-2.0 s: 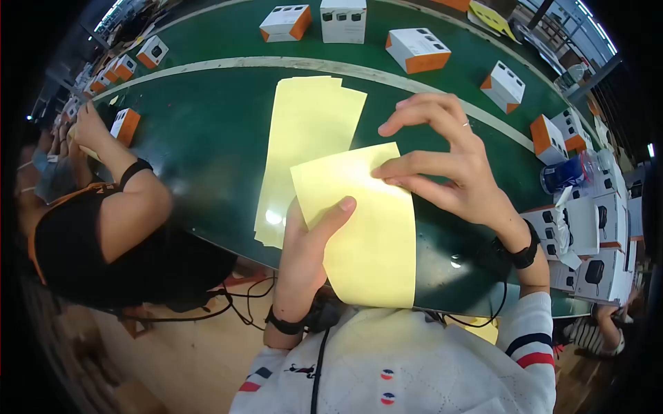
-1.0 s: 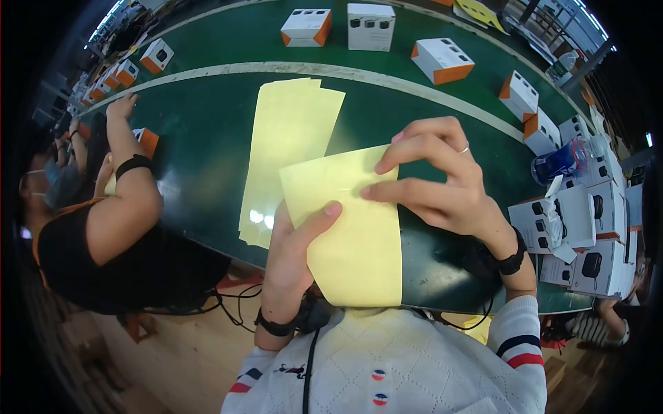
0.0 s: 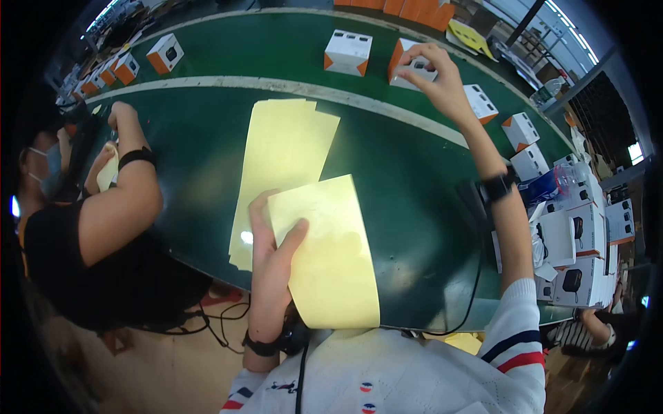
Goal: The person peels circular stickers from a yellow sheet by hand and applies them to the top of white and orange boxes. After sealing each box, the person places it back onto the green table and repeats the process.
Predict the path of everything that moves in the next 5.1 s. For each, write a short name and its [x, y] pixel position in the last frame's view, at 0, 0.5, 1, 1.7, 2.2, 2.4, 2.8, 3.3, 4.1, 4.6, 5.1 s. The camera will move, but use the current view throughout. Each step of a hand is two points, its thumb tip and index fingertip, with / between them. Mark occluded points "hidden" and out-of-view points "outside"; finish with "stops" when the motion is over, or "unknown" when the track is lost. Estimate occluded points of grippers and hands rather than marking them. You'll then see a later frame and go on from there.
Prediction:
yellow sticker sheet: [326, 254] [314, 266] [364, 323] [401, 334] [376, 341] [365, 337] [353, 333] [341, 329] [338, 324] [341, 312] [313, 252]
white and orange box: [412, 65] [428, 71] [426, 266] [482, 299] [394, 292] [370, 285] [345, 277] [311, 275] [311, 266] [318, 243] [410, 87]
left hand: [306, 223]/[285, 193] [285, 238]/[284, 219] [390, 286]/[356, 183] [381, 296]/[310, 184] [373, 296]/[339, 237] [368, 294]/[334, 240] [357, 297]/[318, 240] [345, 289]/[304, 233] [343, 284]/[304, 231] [305, 227]/[287, 187] [289, 228]/[253, 194]
right hand: [402, 74]/[407, 61] [425, 84]/[410, 34] [428, 268]/[384, 144] [469, 297]/[471, 216] [422, 314]/[424, 282] [415, 291]/[418, 271] [398, 284]/[402, 268] [378, 264]/[383, 251] [370, 238]/[370, 226] [368, 280]/[312, 208] [392, 108]/[394, 77]

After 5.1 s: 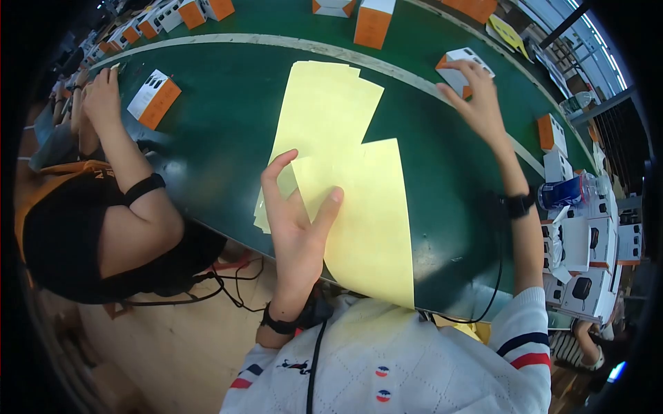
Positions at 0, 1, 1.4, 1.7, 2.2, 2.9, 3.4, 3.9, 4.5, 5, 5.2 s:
yellow sticker sheet: [363, 219] [449, 225] [459, 230] [432, 210] [372, 210] [482, 149] [462, 187] [473, 217] [466, 190] [450, 174] [444, 167]
white and orange box: [464, 70] [564, 117] [564, 117] [564, 117] [564, 117] [564, 117] [564, 117] [564, 117] [564, 117] [564, 117] hidden
white and orange box: [374, 23] [374, 23] [374, 23] [374, 23] [470, 74] [471, 254] [455, 281] [457, 293] [467, 277] [467, 258] [462, 260]
left hand: [340, 190]/[301, 150] [427, 212]/[428, 215] [436, 204]/[440, 221] [393, 174]/[398, 206] [339, 186]/[320, 152] [459, 269]/[430, 151] [443, 283]/[461, 234] [444, 305]/[459, 203] [449, 280]/[453, 198] [440, 249]/[443, 222] [435, 251]/[438, 223]
right hand: [442, 87]/[449, 57] [452, 226]/[452, 208] [461, 220]/[464, 215] [452, 203]/[459, 198] [462, 57]/[457, 36] [480, 267]/[468, 230] [521, 270]/[518, 247] [489, 240]/[480, 231] [501, 179]/[497, 171] [482, 237]/[487, 232] [480, 238]/[485, 232]

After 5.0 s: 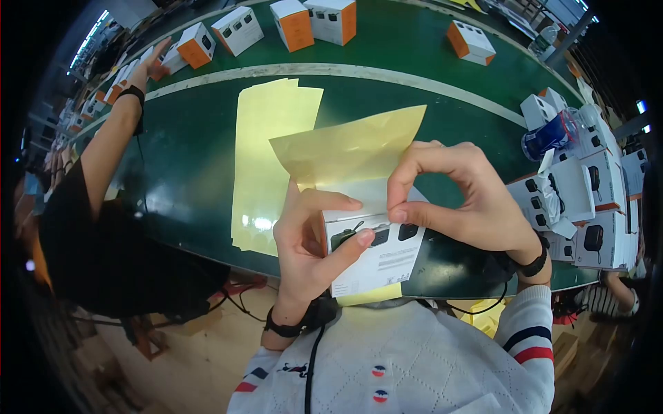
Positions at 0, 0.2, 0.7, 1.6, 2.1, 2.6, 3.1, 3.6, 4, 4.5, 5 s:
yellow sticker sheet: [352, 155] [345, 150] [353, 142] [332, 128] [336, 178] [341, 164] [387, 190] [374, 195] [350, 195] [344, 192] [321, 201]
white and orange box: [375, 238] [368, 241] [366, 240] [348, 211] [410, 149] [521, 80] stops
white and orange box: [196, 46] [196, 46] [196, 46] [196, 46] [196, 46] [196, 46] [196, 46] [196, 46] [196, 46] [196, 46] [402, 33]
left hand: [368, 233]/[354, 206] [363, 236]/[350, 208] [369, 222]/[357, 193] [357, 197]/[346, 175] [320, 167]/[310, 140] [325, 164]/[313, 138] [361, 169]/[377, 157] [342, 161]/[371, 166] [319, 162]/[347, 164] [301, 162]/[329, 168] [283, 182]/[269, 158]
right hand: [397, 212]/[401, 204] [392, 213]/[396, 206] [416, 205]/[416, 208] [383, 170]/[368, 134] [434, 198]/[403, 116] [430, 77]/[424, 58] [407, 151]/[409, 136] [403, 181]/[398, 171] [375, 162]/[363, 152] [361, 170]/[357, 164] [397, 23]/outside

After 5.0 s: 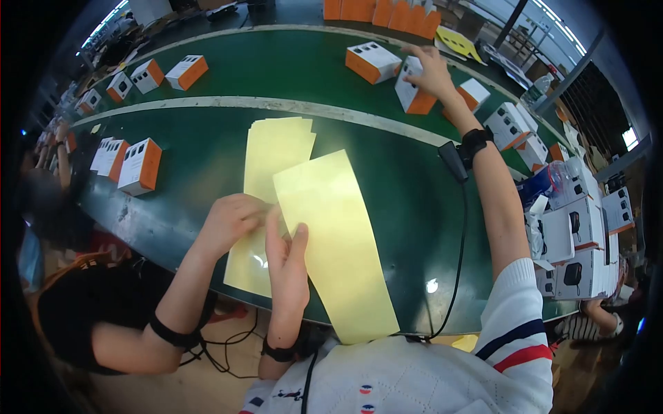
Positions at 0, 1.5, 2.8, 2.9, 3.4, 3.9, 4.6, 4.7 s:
yellow sticker sheet: [337, 246] [362, 204] [320, 235] [325, 236] [370, 242] [377, 253] [368, 253] [365, 249]
white and orange box: [414, 86] [384, 272] [534, 161] stops
left hand: [303, 226]/[288, 200] [390, 281]/[375, 246] [301, 231]/[264, 200] [310, 226]/[290, 198] [378, 250]/[377, 228] [364, 251]/[367, 227] [354, 254]/[354, 225] [349, 256]/[345, 224]
right hand: [411, 76]/[405, 51] [408, 254]/[406, 247] [354, 168]/[343, 154] [365, 207]/[345, 194] [418, 226]/[409, 214] [416, 242]/[414, 230] [408, 242]/[411, 235] [407, 240]/[411, 233]

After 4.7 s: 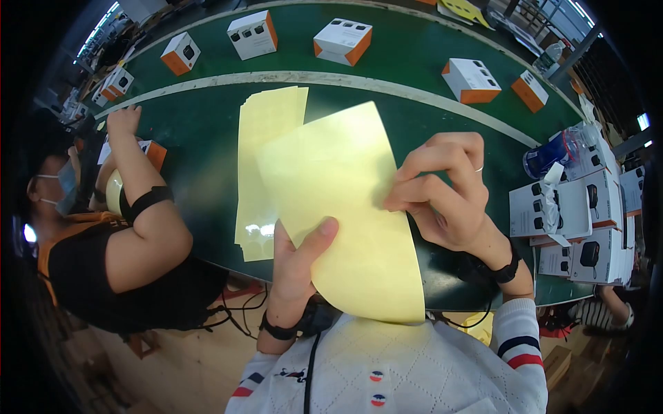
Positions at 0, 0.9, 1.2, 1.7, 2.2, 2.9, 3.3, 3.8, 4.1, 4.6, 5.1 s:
yellow sticker sheet: [347, 212] [308, 204] [297, 200] [293, 234] [290, 231] [384, 310] [385, 309] [353, 299] [331, 235] [319, 213] [375, 204]
white and orange box: [253, 34] [253, 34] [253, 34] [316, 28] [326, 44] [414, 274] [421, 274] [332, 241] [343, 168] [553, 140] [553, 140]
left hand: [328, 219]/[327, 186] [309, 251]/[293, 209] [286, 225]/[279, 187] [258, 216]/[213, 202] [262, 214]/[248, 186] [387, 264]/[352, 200] [382, 263]/[352, 207] [357, 245]/[316, 183] [301, 205]/[283, 171] [292, 198]/[243, 167] [345, 201]/[369, 221]
right hand: [395, 202]/[395, 193] [376, 214]/[364, 194] [344, 203]/[340, 192] [319, 37]/[309, 9] [347, 54]/[320, 1] [447, 272]/[452, 254] [435, 243]/[437, 238] [378, 269]/[338, 200] [397, 198]/[336, 124] [357, 117]/[343, 85] [401, 206]/[395, 199]

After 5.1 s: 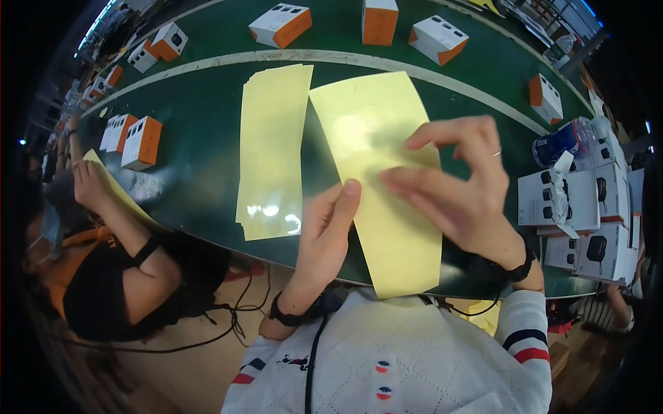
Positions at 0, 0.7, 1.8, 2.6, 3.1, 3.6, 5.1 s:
yellow sticker sheet: [381, 181] [416, 182] [340, 177] [375, 147] [385, 154] [378, 149] [336, 188]
white and orange box: [379, 21] [379, 21] [427, 64] [432, 262] [422, 260] [416, 257] [350, 135]
left hand: [349, 177]/[375, 200] [362, 175]/[395, 186] [302, 167]/[298, 132] [402, 237]/[376, 185] [414, 254]/[405, 177] [414, 253]/[393, 167] [302, 171]/[297, 142]
right hand: [409, 183]/[403, 175] [414, 197]/[411, 193] [443, 71]/[427, 42] [453, 259]/[466, 239] [449, 245]/[441, 218] [405, 164]/[411, 155] [390, 183]/[340, 104]

